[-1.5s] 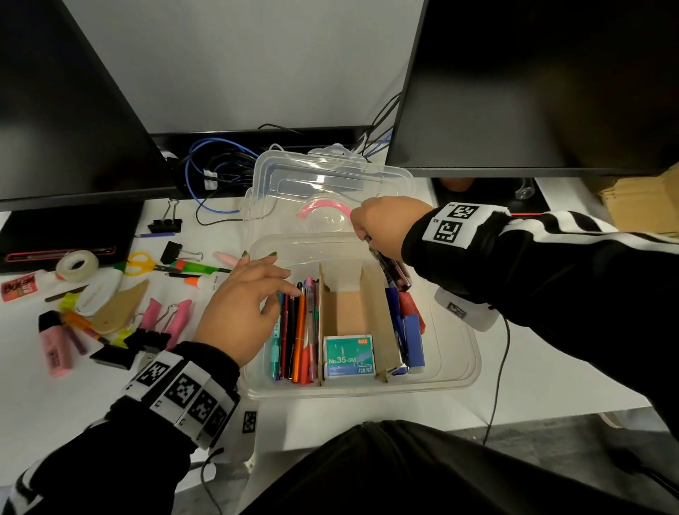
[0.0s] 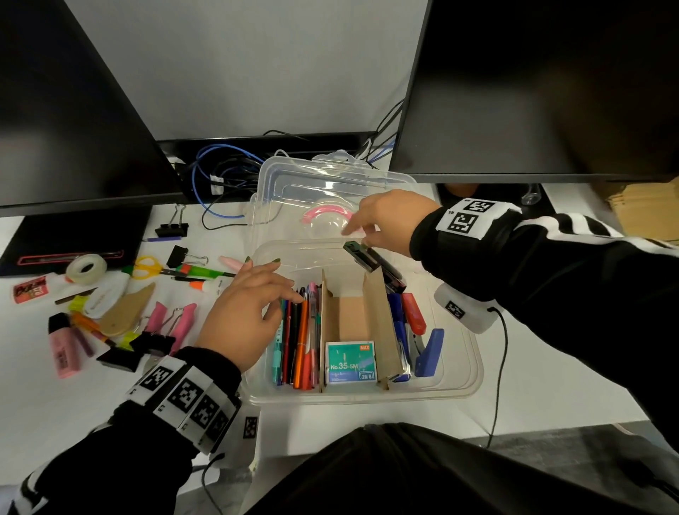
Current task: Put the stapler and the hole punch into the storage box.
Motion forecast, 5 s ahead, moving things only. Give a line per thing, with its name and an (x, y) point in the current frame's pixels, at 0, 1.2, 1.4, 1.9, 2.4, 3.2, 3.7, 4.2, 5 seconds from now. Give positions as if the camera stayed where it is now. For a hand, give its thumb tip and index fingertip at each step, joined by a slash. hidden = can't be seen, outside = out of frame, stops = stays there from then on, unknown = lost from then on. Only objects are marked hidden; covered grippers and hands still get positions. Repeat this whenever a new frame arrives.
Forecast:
pink-handled hole punch: (170, 325) (170, 325) (170, 325) (170, 325) (170, 325) (170, 325) (170, 325) (162, 338) (165, 305)
large black binder clip: (120, 359) (120, 359) (120, 359) (120, 359) (113, 360) (103, 361) (113, 357) (110, 350) (110, 350)
large black binder clip: (153, 344) (153, 344) (153, 344) (153, 344) (153, 344) (154, 345) (174, 339) (169, 328) (212, 326)
left hand: (276, 301)/(303, 301) (276, 301)/(302, 303) (277, 300)/(302, 302) (282, 297)/(304, 296) (155, 312)/(177, 303) (119, 367)/(135, 342) (120, 360)/(142, 345) (135, 328)/(161, 311) (161, 292)/(155, 303)
right hand: (361, 232)/(339, 228) (375, 236)/(348, 236) (386, 235)/(349, 235) (363, 263)/(351, 241) (225, 281)/(237, 266) (162, 363)/(168, 331) (179, 349)/(181, 331) (166, 334)/(178, 325) (214, 335)/(233, 316)

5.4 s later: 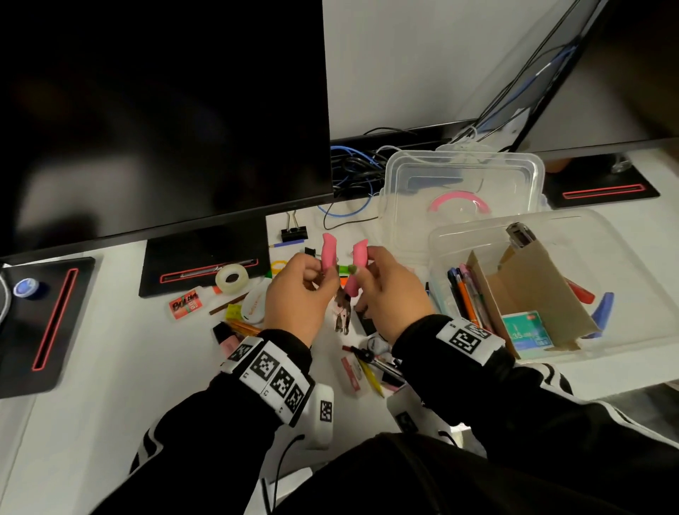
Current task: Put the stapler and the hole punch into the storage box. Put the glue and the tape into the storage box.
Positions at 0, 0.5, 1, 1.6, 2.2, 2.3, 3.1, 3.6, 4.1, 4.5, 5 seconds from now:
pink-handled hole punch: (344, 281) (480, 226) (666, 269) (620, 332) stops
white correction tape with green cap: (255, 302) (255, 302) (255, 302) (255, 302) (255, 302) (255, 302) (255, 302) (255, 302) (262, 293) (266, 295) (269, 295)
left hand: (334, 267)/(325, 269) (426, 249)/(444, 227) (442, 258)/(446, 226) (432, 246)/(433, 218) (435, 246)/(434, 219) (434, 246)/(434, 218) (406, 291)/(410, 266) (264, 320)/(260, 300) (262, 309)/(257, 291) (268, 308)/(254, 278) (267, 302)/(271, 283)
right hand: (356, 265)/(349, 256) (504, 207)/(502, 201) outside/(673, 240) (661, 346)/(639, 325) outside/(621, 317) outside/(618, 314) (488, 304)/(481, 300) (340, 332)/(332, 319) (305, 312)/(284, 285) (301, 306)/(285, 293) (306, 299)/(306, 295)

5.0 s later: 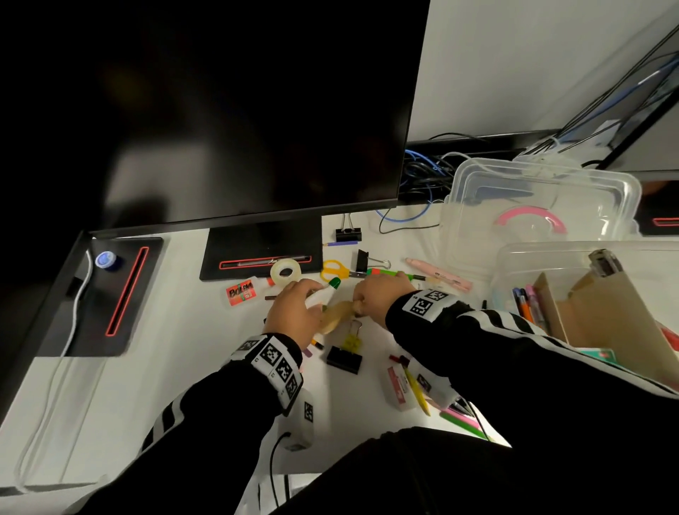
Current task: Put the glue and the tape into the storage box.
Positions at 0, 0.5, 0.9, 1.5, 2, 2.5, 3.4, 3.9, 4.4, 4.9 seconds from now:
white correction tape with green cap: (321, 294) (374, 270) (465, 231) (574, 221) (632, 192) (637, 204) (605, 226) (593, 261) (558, 289) (546, 294)
tan correction tape: (336, 315) (376, 285) (477, 247) (606, 236) (643, 226) outside (622, 250) (626, 283) (581, 302) (574, 308)
left hand: (318, 301)/(324, 282) (385, 285)/(385, 257) (478, 263)/(485, 218) (614, 257)/(604, 210) (668, 232)/(639, 180) outside/(662, 173) (619, 272)/(639, 193) (580, 293)/(570, 235) (532, 308)/(529, 266) (528, 309)/(528, 269)
right hand: (357, 303)/(356, 298) (391, 266)/(403, 276) (505, 221)/(510, 195) (642, 207)/(628, 198) outside outside (663, 240)/(636, 211) (638, 262)/(607, 239) (584, 293)/(562, 277) (587, 282)/(565, 276)

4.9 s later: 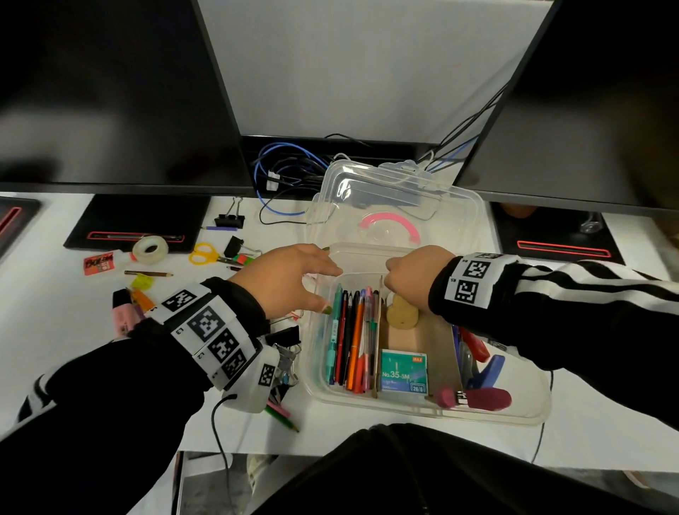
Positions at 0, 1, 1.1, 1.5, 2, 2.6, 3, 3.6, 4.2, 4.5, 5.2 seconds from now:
glue bottle with white label: hidden hidden (283, 285) (283, 285) (263, 279) (270, 292) (270, 267) (233, 273) (405, 311) (412, 331) (411, 342)
glue bottle with red label: (103, 262) (103, 262) (103, 262) (103, 262) (103, 262) (103, 262) (116, 257) (116, 270) (170, 219) (328, 229) (408, 288)
left hand: (330, 304)/(345, 268) (284, 275)/(300, 254) (254, 272)/(269, 252) (150, 294)/(165, 277) (116, 299)/(97, 294) (139, 303)/(129, 300) (116, 271)/(110, 244) (109, 286)/(109, 270) (188, 239)/(177, 226) (338, 245)/(335, 220) (412, 287)/(416, 268)
right hand: (409, 287)/(399, 281) (387, 282)/(378, 261) (366, 276)/(364, 257) (248, 259)/(256, 254) (252, 278)/(260, 268) (257, 296)/(273, 281) (260, 276)/(271, 263) (215, 237)/(233, 245) (389, 301)/(407, 285) (408, 320)/(419, 305) (427, 332)/(431, 331)

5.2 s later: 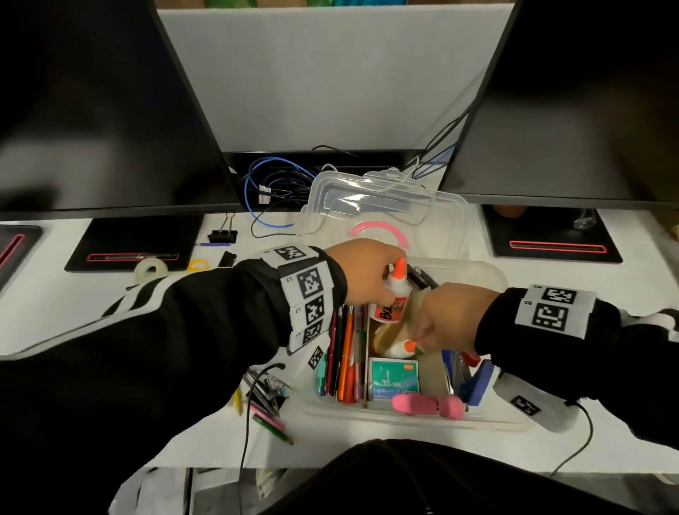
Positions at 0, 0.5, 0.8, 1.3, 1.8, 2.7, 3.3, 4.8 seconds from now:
white correction tape with green cap: hidden hidden hidden hidden hidden (386, 292) (399, 289) (405, 302)
tan correction tape: (386, 336) (386, 336) (381, 342) (383, 336) (386, 328) (409, 300) (411, 299) (400, 314)
glue bottle with red label: (392, 296) (410, 318) (407, 329) (402, 335) (404, 334) (396, 323) stops
left hand: (395, 295)/(400, 276) (407, 330)/(412, 310) (396, 337)/(406, 320) (400, 306)/(402, 309) (401, 312)/(395, 307) (373, 277)/(367, 273) (385, 288)/(390, 289) (382, 304)/(388, 286)
right hand: (414, 340)/(420, 338) (432, 307)/(428, 300) (412, 320)/(408, 313) (413, 320)/(413, 319) (415, 321)/(405, 322) (422, 349)/(405, 346) (425, 324)/(418, 317) (440, 281)/(397, 252)

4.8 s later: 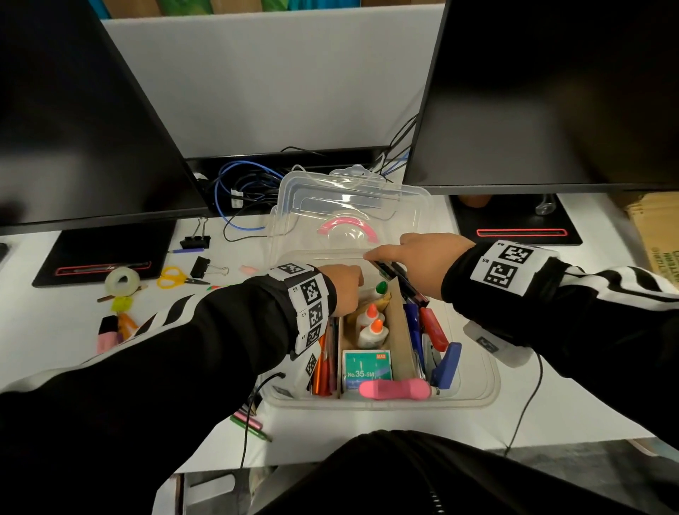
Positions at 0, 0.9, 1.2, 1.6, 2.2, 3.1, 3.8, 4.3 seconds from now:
glue bottle with white label: (372, 334) (372, 334) (371, 335) (370, 333) (359, 331) stops
roll of clear tape: (122, 281) (122, 281) (122, 281) (122, 281) (105, 279) (122, 264) (297, 271) (354, 294)
left hand: (352, 297)/(358, 279) (355, 307)/(370, 279) (347, 292)/(368, 276) (322, 264)/(328, 254) (110, 299)/(122, 297) (134, 278)/(141, 272) (290, 295)/(277, 288) (268, 297)/(283, 280)
right hand: (405, 271)/(363, 245) (388, 279)/(376, 280) (377, 330)/(355, 328) (379, 319)/(359, 317) (272, 292)/(271, 278) (251, 347)/(260, 309) (304, 277)/(288, 254) (358, 284)/(342, 282)

